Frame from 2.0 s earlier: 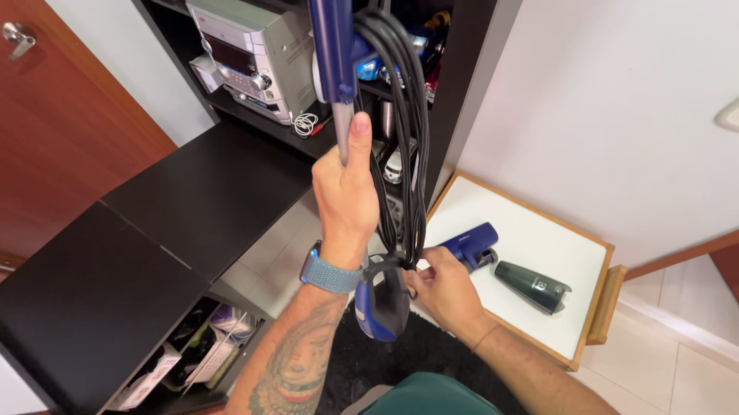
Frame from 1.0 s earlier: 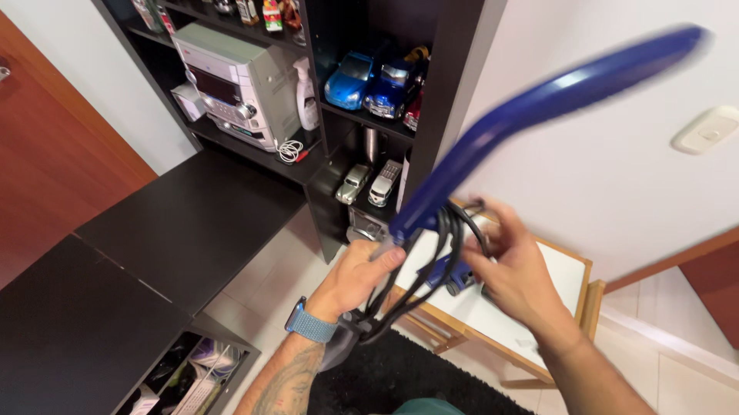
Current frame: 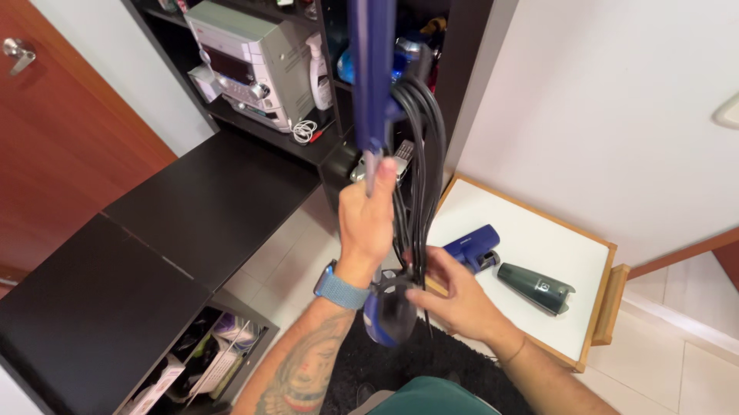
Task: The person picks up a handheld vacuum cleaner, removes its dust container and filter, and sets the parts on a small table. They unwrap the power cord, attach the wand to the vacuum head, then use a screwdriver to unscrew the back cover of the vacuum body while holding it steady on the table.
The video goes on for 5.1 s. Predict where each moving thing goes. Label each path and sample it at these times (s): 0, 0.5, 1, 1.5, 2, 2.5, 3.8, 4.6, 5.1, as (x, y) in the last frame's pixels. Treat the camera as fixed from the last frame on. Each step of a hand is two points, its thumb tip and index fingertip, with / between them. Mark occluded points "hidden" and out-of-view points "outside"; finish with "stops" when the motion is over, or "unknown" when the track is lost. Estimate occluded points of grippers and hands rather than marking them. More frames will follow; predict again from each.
blue and gray vacuum body: (390, 311) (364, 320) (377, 323) (366, 331) (360, 325) (384, 325) (380, 321) (375, 329) (376, 281)
silver wand with blue handle: (372, 161) (415, 209) (399, 185) (395, 191) (407, 203) (370, 167) (374, 175) (403, 229) (306, 186)
black power cord: (421, 179) (469, 227) (448, 211) (439, 210) (452, 237) (427, 219) (405, 230) (504, 241) (379, 295)
left hand: (389, 163)/(386, 211) (430, 215)/(417, 242) (408, 191)/(398, 233) (409, 194)/(391, 234) (422, 206)/(407, 244) (382, 174)/(376, 222) (386, 177)/(381, 219) (417, 232)/(409, 258) (314, 175)/(332, 208)
right hand: (410, 286)/(413, 246) (551, 196)/(539, 191) (430, 293)/(417, 258) (499, 231)/(489, 238) (460, 255)/(457, 211) (433, 263)/(432, 262) (410, 257)/(407, 243) (528, 181)/(520, 181) (402, 317)/(397, 335)

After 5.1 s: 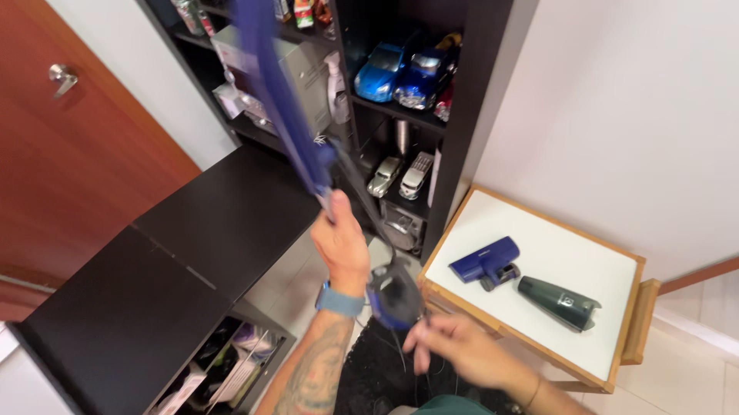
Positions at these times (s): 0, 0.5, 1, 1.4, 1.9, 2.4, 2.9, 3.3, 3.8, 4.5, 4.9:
blue and gray vacuum body: (395, 296) (363, 310) (352, 353) (351, 349) (386, 345) (332, 339) (392, 309) (405, 322) (426, 319) (441, 323) (474, 301)
silver wand with blue handle: (326, 202) (375, 202) (412, 238) (411, 239) (514, 195) (657, 243) (698, 268) (675, 255) (686, 288) (738, 340) (613, 322)
black power cord: (398, 311) (563, 224) (440, 251) (422, 340) (474, 383) stops
left hand: (334, 190)/(350, 223) (383, 203)/(377, 233) (422, 243)/(406, 275) (409, 250)/(397, 278) (444, 248)/(434, 222) (427, 330)/(414, 306) (463, 319)/(455, 313) (465, 313)/(458, 340) (484, 321)/(476, 348) (478, 314)/(464, 343) (504, 304)/(490, 329)
right hand: (421, 333)/(416, 351) (645, 207)/(621, 214) (523, 196)/(523, 172) (499, 227)/(498, 184) (406, 270)/(404, 267) (466, 244)/(462, 293) (560, 230)/(537, 281) (517, 251)/(509, 293) (571, 246)/(565, 292) (613, 289)/(602, 303) (547, 266)/(539, 271)

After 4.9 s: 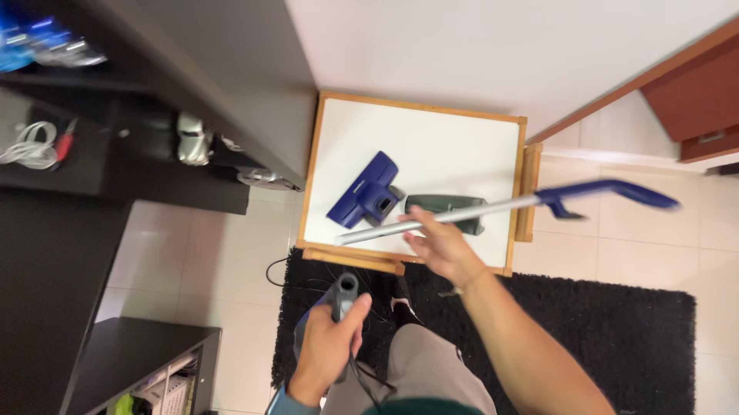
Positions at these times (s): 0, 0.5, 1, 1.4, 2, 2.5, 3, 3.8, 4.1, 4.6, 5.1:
blue and gray vacuum body: (329, 314) (365, 257) (362, 245) (366, 235) (310, 311) outside outside outside outside outside outside
silver wand with blue handle: (502, 206) (421, 170) (423, 165) (406, 121) stops
left hand: (366, 300)/(357, 340) (390, 261)/(386, 284) (382, 247)/(381, 262) (381, 244)/(384, 264) (366, 387)/(352, 362) outside outside outside outside outside outside
right hand: (413, 205)/(407, 211) (362, 154)/(360, 162) (367, 158)/(363, 163) (389, 196)/(376, 207) (354, 307)/(350, 294) outside outside outside outside outside (32, 242)/(34, 221)

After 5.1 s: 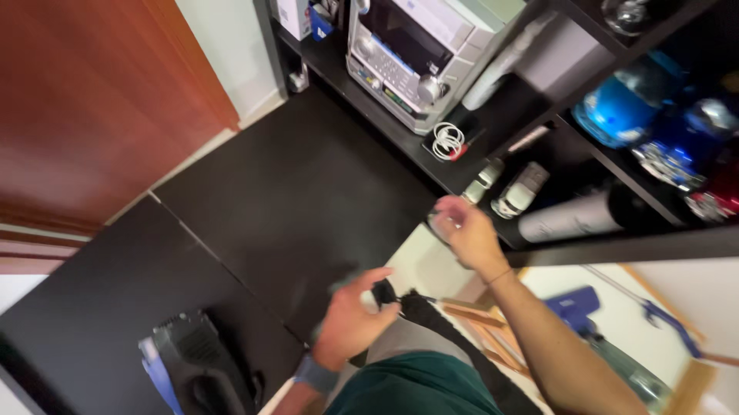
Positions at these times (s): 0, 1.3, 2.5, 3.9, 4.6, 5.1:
blue and gray vacuum body: (199, 369) (176, 389) (175, 394) (187, 386) (172, 388) (173, 387)
red-handled screwdriver: (450, 221) (304, 293) (234, 309) (250, 323) (248, 316) (244, 323)
left hand: (395, 306)/(390, 271) (267, 357)/(243, 367) (251, 364)/(228, 376) (247, 349)/(177, 305) stops
right hand: (433, 217)/(436, 201) (312, 289)/(306, 287) (239, 313)/(230, 304) (248, 329)/(253, 318) (245, 323)/(249, 307) (242, 333)/(244, 318)

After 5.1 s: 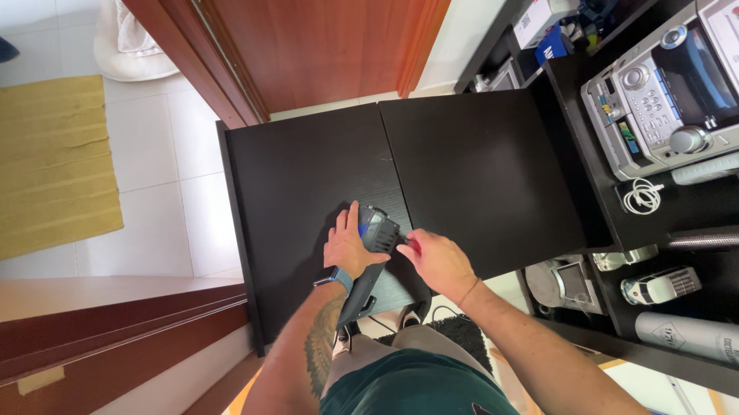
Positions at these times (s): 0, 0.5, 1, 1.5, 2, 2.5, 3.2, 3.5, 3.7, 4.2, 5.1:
blue and gray vacuum body: (369, 251) (373, 251) (373, 252) (374, 250) (372, 252) (358, 259) (377, 257) (415, 225) (447, 211) (486, 215) (445, 212)
red-handled screwdriver: (410, 242) (416, 233) (416, 235) (411, 233) (412, 240) (442, 250) (506, 244) (609, 229) (624, 218) outside outside
left hand: (385, 264)/(353, 200) (389, 263)/(356, 199) (390, 262)/(357, 198) (390, 263)/(359, 200) (389, 263)/(357, 201) (388, 286)/(358, 263) (408, 286)/(374, 262) (452, 274)/(414, 232) (483, 268)/(455, 216) (520, 263)/(491, 216) (480, 266)/(449, 220)
right hand: (405, 248)/(410, 238) (410, 229)/(415, 231) (407, 231)/(417, 238) (416, 243)/(411, 231) (415, 248)/(414, 240) (442, 254)/(442, 245) (524, 240)/(524, 232) (623, 223)/(644, 207) (634, 215)/(663, 191) outside outside

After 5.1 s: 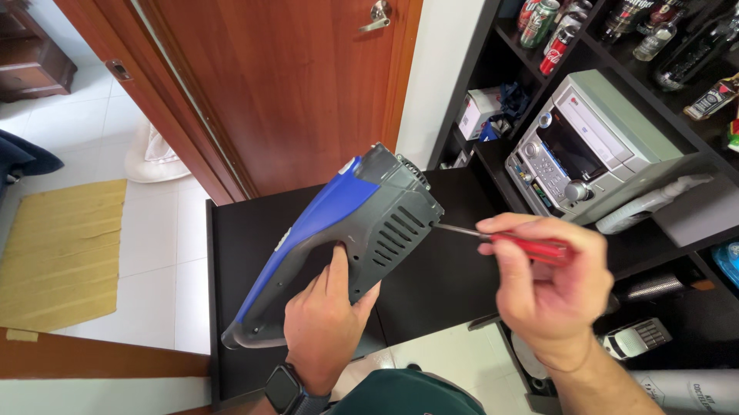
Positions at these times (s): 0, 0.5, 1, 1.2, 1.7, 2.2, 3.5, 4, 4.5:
blue and gray vacuum body: (341, 240) (336, 245) (307, 302) (307, 315) (301, 318) (303, 311) (328, 308) stops
red-handled screwdriver: (502, 241) (447, 223) (373, 271) (368, 284) (353, 282) stops
left hand: (377, 285)/(341, 244) (371, 284)/(340, 245) (339, 325)/(317, 297) (335, 334)/(316, 310) (329, 332)/(308, 310) (338, 314)/(315, 276) (342, 314)/(316, 262) stops
right hand: (503, 235)/(534, 222) (428, 222)/(452, 218) (371, 266)/(387, 267) (366, 281)/(376, 282) (359, 292)/(362, 292) (351, 294)/(355, 286) (350, 286)/(358, 284) (354, 279)/(360, 293) (354, 277)/(365, 290)

